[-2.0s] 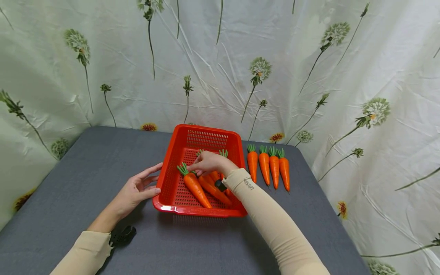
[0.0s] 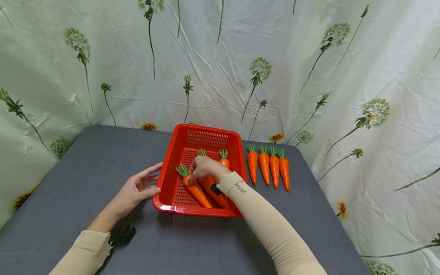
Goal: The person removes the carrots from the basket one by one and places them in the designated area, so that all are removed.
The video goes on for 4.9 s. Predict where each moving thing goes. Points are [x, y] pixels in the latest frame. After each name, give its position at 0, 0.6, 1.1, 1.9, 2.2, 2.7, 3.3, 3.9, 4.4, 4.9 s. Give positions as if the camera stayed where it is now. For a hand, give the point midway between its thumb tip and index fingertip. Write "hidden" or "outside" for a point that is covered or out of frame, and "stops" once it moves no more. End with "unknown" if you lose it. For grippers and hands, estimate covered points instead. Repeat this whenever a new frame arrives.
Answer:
orange carrot with green top: [196, 190] [196, 189] [197, 186] [207, 178] [212, 178] [217, 177] [227, 178] [238, 182] [246, 185] [253, 188]
right hand: [186, 181] [185, 181] [186, 175] [198, 163] [204, 161] [210, 160] [221, 161] [235, 164] [243, 168] [251, 171]

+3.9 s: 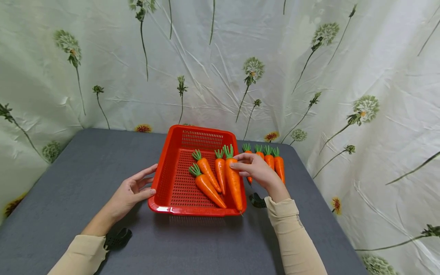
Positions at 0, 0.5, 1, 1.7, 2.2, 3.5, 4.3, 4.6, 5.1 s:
orange carrot with green top: [234, 181] [241, 184] [248, 186] [251, 194] [253, 202] [253, 216] stops
right hand: [230, 163] [238, 167] [246, 170] [250, 178] [251, 186] [251, 201] stops

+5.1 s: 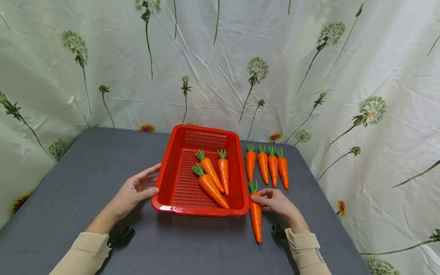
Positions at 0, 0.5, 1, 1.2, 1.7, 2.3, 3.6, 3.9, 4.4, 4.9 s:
right hand: [252, 199] [253, 200] [253, 200] [254, 199] [260, 188] [260, 178] [241, 163] [234, 162] [225, 162] [214, 165]

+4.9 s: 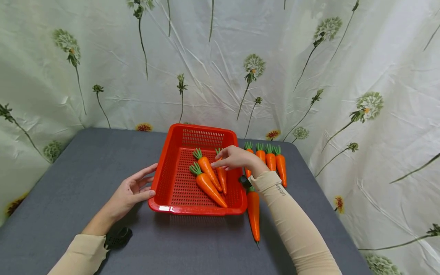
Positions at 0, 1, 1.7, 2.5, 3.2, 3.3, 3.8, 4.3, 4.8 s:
orange carrot with green top: [210, 189] [210, 189] [208, 190] [203, 194] [204, 191] [204, 190] [207, 185] [212, 177] [220, 170]
right hand: [211, 164] [197, 174] [196, 180] [191, 188] [191, 185] [191, 184] [195, 179] [201, 169] [210, 161]

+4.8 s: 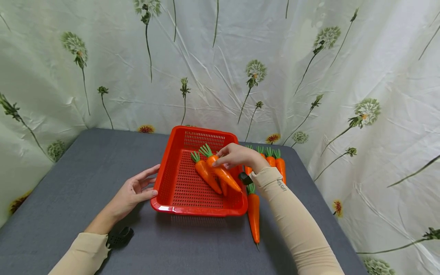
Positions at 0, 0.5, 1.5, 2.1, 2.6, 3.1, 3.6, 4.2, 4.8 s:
orange carrot with green top: [222, 172] [230, 170] [240, 171] [248, 175] [253, 179] [260, 184] [264, 191] [266, 198] [267, 204]
right hand: [212, 163] [221, 160] [233, 160] [242, 163] [249, 166] [257, 170] [262, 176] [266, 184] [266, 191]

